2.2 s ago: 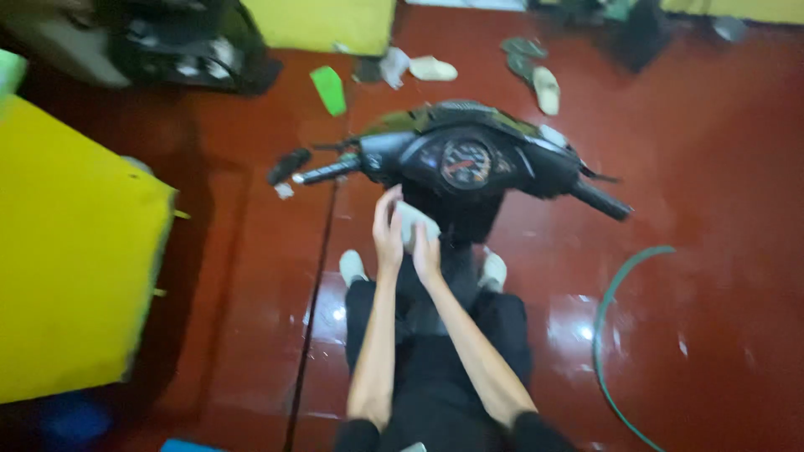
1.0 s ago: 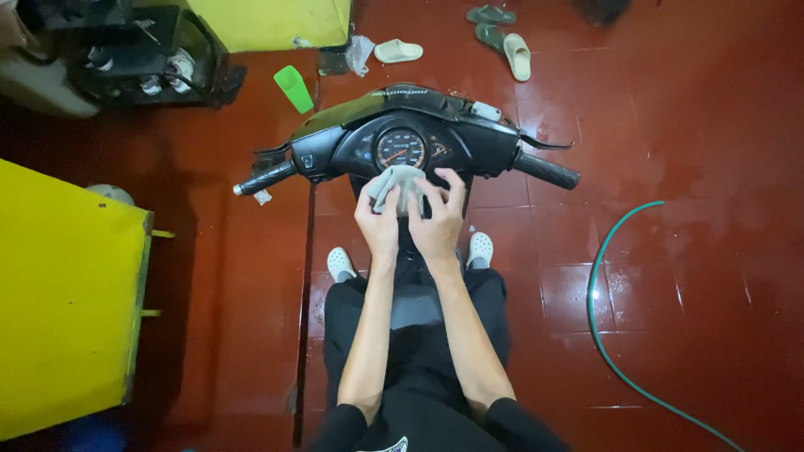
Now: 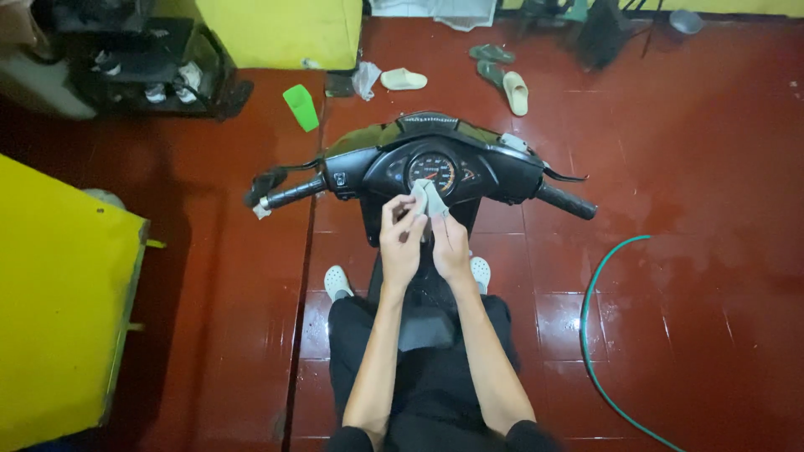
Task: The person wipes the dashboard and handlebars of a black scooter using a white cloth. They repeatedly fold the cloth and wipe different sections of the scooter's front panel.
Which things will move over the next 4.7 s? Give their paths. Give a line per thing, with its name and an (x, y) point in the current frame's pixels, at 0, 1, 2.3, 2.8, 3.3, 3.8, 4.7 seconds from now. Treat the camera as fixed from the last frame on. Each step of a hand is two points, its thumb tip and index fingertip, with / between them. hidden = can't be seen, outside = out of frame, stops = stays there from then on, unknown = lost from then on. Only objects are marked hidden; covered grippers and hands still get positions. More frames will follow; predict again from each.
white cloth: (428, 200) (421, 227) (446, 188) (424, 185) (425, 212) (455, 199) (446, 202)
left hand: (426, 216)/(423, 200) (422, 231)/(414, 221) (376, 154)/(394, 167) (399, 146)/(385, 134) (414, 156)/(384, 138) stops
right hand: (439, 214)/(424, 228) (413, 241)/(415, 226) (448, 204)/(440, 201) (422, 198)/(411, 173) (429, 227)/(419, 198) (463, 195)/(469, 187) (459, 200)/(460, 184)

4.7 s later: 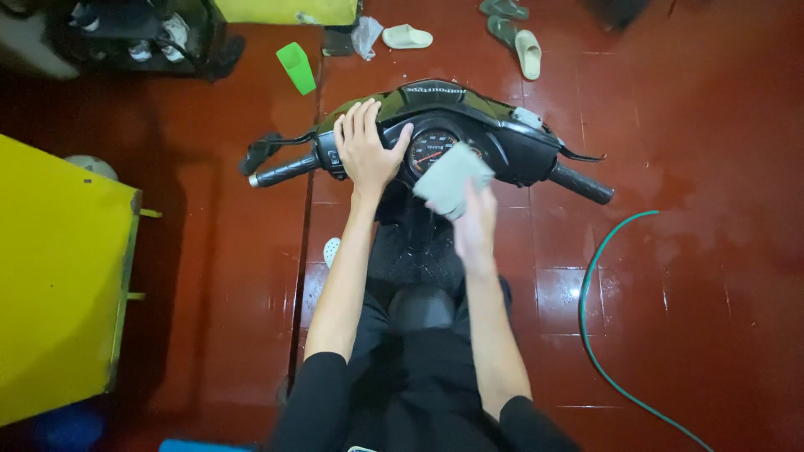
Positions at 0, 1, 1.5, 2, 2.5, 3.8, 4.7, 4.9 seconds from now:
white cloth: (452, 180) (443, 172) (434, 193) (464, 137) (415, 154) (400, 175) (418, 222) (422, 167)
left hand: (414, 124)/(379, 103) (395, 122)/(373, 94) (429, 211)/(413, 170) (408, 139)/(388, 104) (380, 114)/(365, 92) (414, 188)/(398, 154) (433, 223)/(420, 199) (339, 170)/(337, 158)
right hand: (466, 178)/(467, 160) (453, 177)/(466, 148) (445, 204)/(457, 179) (458, 148)/(456, 119) (406, 173)/(401, 144) (438, 216)/(455, 172) (421, 223)/(414, 208) (419, 172)/(425, 151)

